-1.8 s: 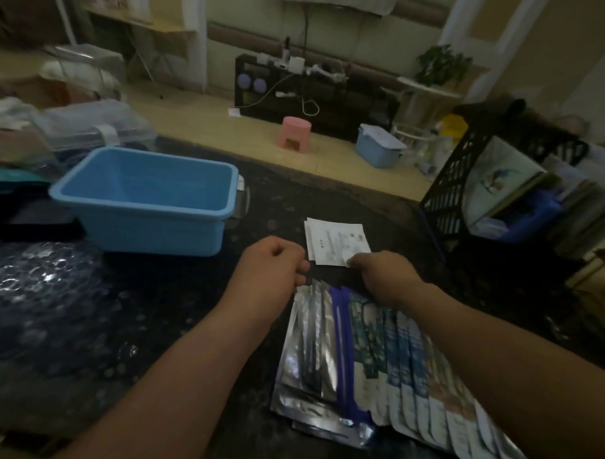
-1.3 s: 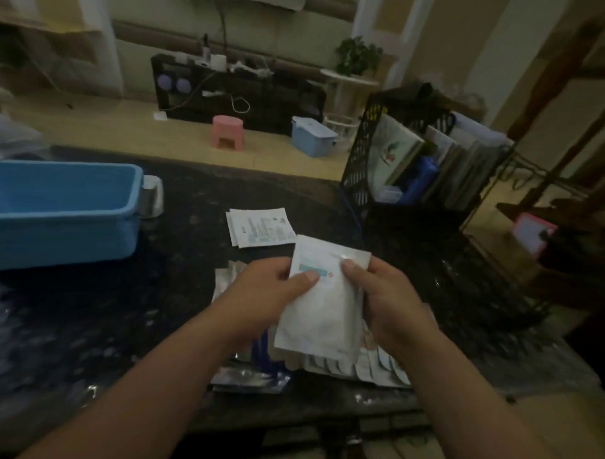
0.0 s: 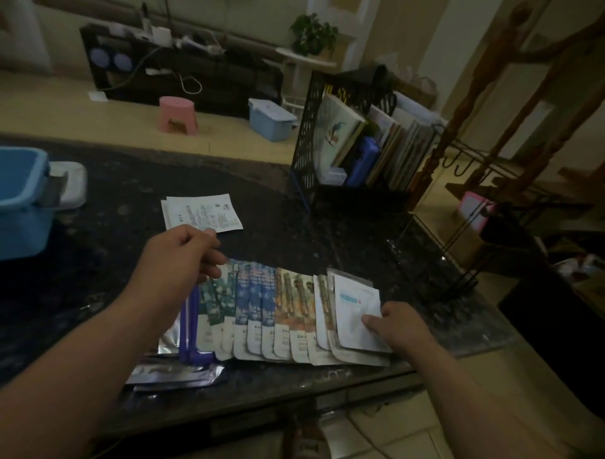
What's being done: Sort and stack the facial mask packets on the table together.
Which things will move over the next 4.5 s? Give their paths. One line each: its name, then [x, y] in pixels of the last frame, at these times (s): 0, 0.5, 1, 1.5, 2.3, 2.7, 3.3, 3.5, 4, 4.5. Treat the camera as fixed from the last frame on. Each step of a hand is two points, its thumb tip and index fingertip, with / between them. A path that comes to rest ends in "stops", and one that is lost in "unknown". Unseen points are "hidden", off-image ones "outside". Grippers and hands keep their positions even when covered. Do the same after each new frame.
white mask packet with teal label: [359, 313] [344, 313] stops
white mask packet with teal label: [204, 214] [204, 214] [188, 208] [273, 205] [367, 312] [354, 323] stops
white mask packet with teal label: hidden hidden hidden [198, 213] [198, 213] [198, 213] [184, 208] [188, 201] [260, 278] [393, 302]
left hand: [210, 231]/[220, 245] [137, 214]/[149, 222] [104, 212]/[118, 219] [146, 223]/[156, 231] [184, 238]/[193, 244] [124, 218]/[134, 224] [90, 220]/[100, 223] [99, 215]/[107, 218] [244, 262]/[254, 255] [242, 254]/[249, 261]
right hand: [364, 317]/[381, 328] [275, 260]/[281, 257] [198, 229]/[199, 223] [297, 191]/[294, 205] [371, 303]/[389, 306] [274, 250]/[280, 245] [192, 228]/[194, 214] [212, 200]/[214, 205] [285, 263]/[278, 258] [401, 294]/[404, 293]

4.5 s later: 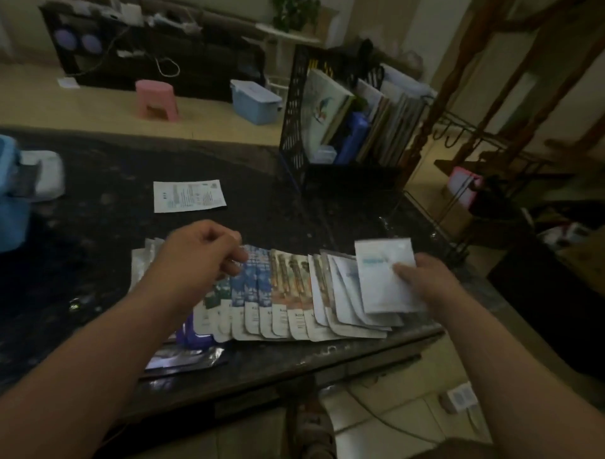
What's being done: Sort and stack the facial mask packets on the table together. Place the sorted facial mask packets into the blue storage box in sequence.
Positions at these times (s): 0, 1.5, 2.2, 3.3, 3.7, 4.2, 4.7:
blue plastic storage box: [11, 194] [11, 194] [11, 194] [11, 194] [11, 194] outside outside
white mask packet with teal label: [189, 196] [161, 191] [251, 260] [345, 270] [334, 274] [297, 291] [297, 291]
left hand: [234, 234]/[242, 242] [52, 212]/[63, 217] [236, 247]/[246, 242] [166, 286]/[166, 275] [83, 257]/[61, 235] [23, 229]/[6, 238] [80, 303]/[80, 301]
right hand: [395, 268]/[398, 266] [180, 207]/[179, 196] [275, 251]/[265, 238] [338, 287]/[345, 272] [302, 238]/[319, 233] [186, 236]/[192, 234] [256, 239]/[258, 240]

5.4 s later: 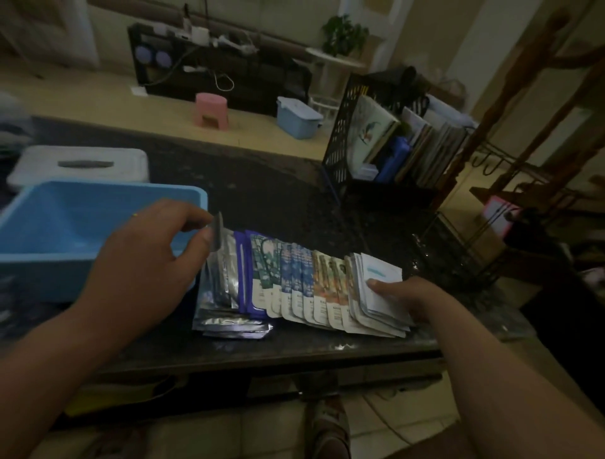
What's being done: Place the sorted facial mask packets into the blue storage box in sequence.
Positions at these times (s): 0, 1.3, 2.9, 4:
blue plastic storage box: [90, 237] [90, 237] [113, 250] [148, 252]
white mask packet with teal label: hidden [363, 289] [387, 290] [80, 141]
white mask packet with teal label: [384, 287] [285, 164] [144, 225] [79, 224]
left hand: [207, 235]/[209, 225] [43, 153]/[47, 143] [119, 212]/[114, 194] [113, 203]/[120, 190]
right hand: [365, 284]/[397, 291] [327, 158]/[332, 158] [385, 288]/[409, 308] [181, 124]/[165, 115]

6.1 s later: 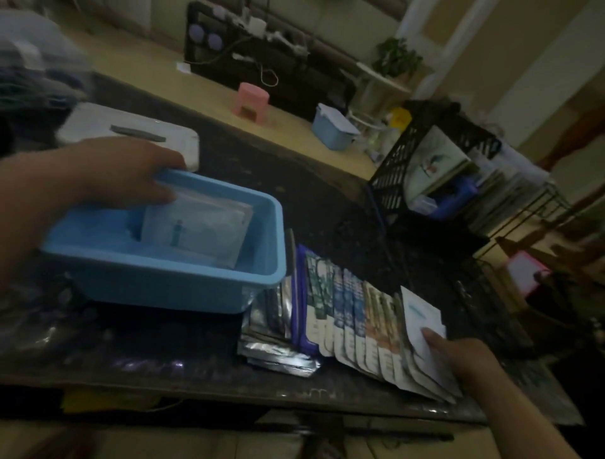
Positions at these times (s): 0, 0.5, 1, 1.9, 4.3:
blue plastic storage box: [170, 248] [195, 252] [201, 257] [179, 264] [194, 250]
white mask packet with teal label: hidden [391, 333] [391, 333] hidden [439, 318]
white mask packet with teal label: [425, 331] [365, 288] [222, 186] [189, 230] [197, 232]
white mask packet with teal label: [196, 228] [198, 226] [185, 236] hidden hidden

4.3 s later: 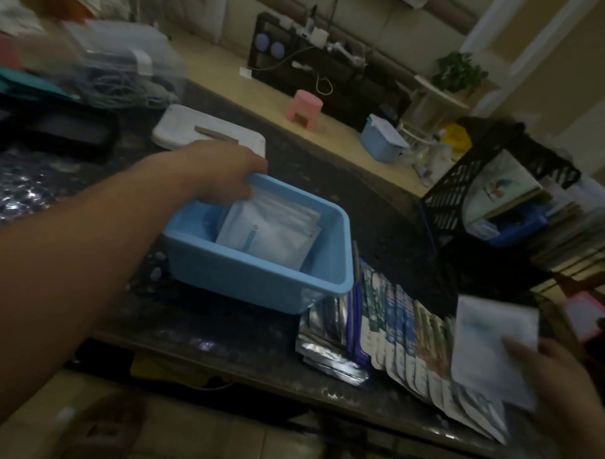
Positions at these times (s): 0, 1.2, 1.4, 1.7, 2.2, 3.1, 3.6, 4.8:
blue plastic storage box: [260, 248] [250, 250] [228, 250] [235, 265] [415, 225] [399, 242] [413, 244] [410, 245]
white mask packet with teal label: [493, 350] [269, 237] [264, 244] [297, 271] [479, 228] [426, 238] [419, 232] [414, 233]
silver foil mask packet with oval picture: [484, 412] [484, 412] [484, 412] [484, 412] [484, 412] [485, 370] [488, 360] [601, 211]
left hand: [254, 193]/[264, 182] [253, 210]/[254, 187] [225, 217]/[218, 190] [238, 228]/[228, 195] [400, 190]/[405, 167] [385, 216]/[384, 197] [384, 209]/[390, 199] [407, 202]/[399, 191]
right hand: [502, 342]/[512, 348] [282, 225]/[293, 190] [332, 203]/[354, 184] [433, 345]/[441, 338] [508, 325]/[502, 326] [465, 367]/[495, 380] [466, 347]/[471, 364] [592, 206]/[594, 198]

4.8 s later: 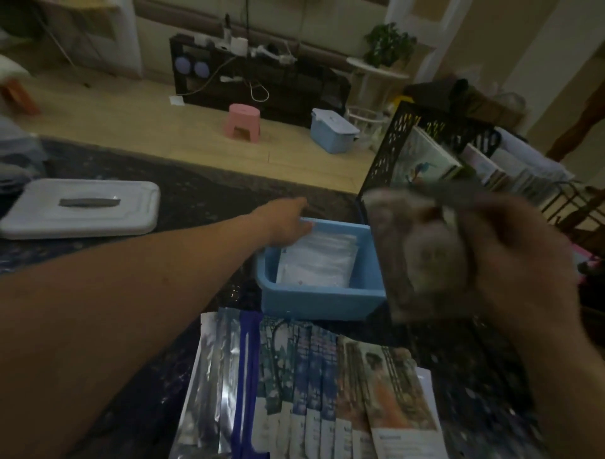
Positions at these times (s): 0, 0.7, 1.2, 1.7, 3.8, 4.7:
silver foil mask packet with oval picture: [425, 254] [321, 264] [326, 265] [318, 252] [321, 251] hidden
left hand: [313, 222]/[307, 209] [307, 273]/[308, 262] [315, 260]/[320, 247] [318, 291]/[316, 281] [306, 291]/[304, 295] [309, 251]/[313, 218]
right hand: [461, 213]/[459, 204] [326, 280]/[326, 255] [339, 263]/[332, 254] [340, 245]/[344, 233] [336, 259]/[333, 265] [330, 251]/[338, 236]

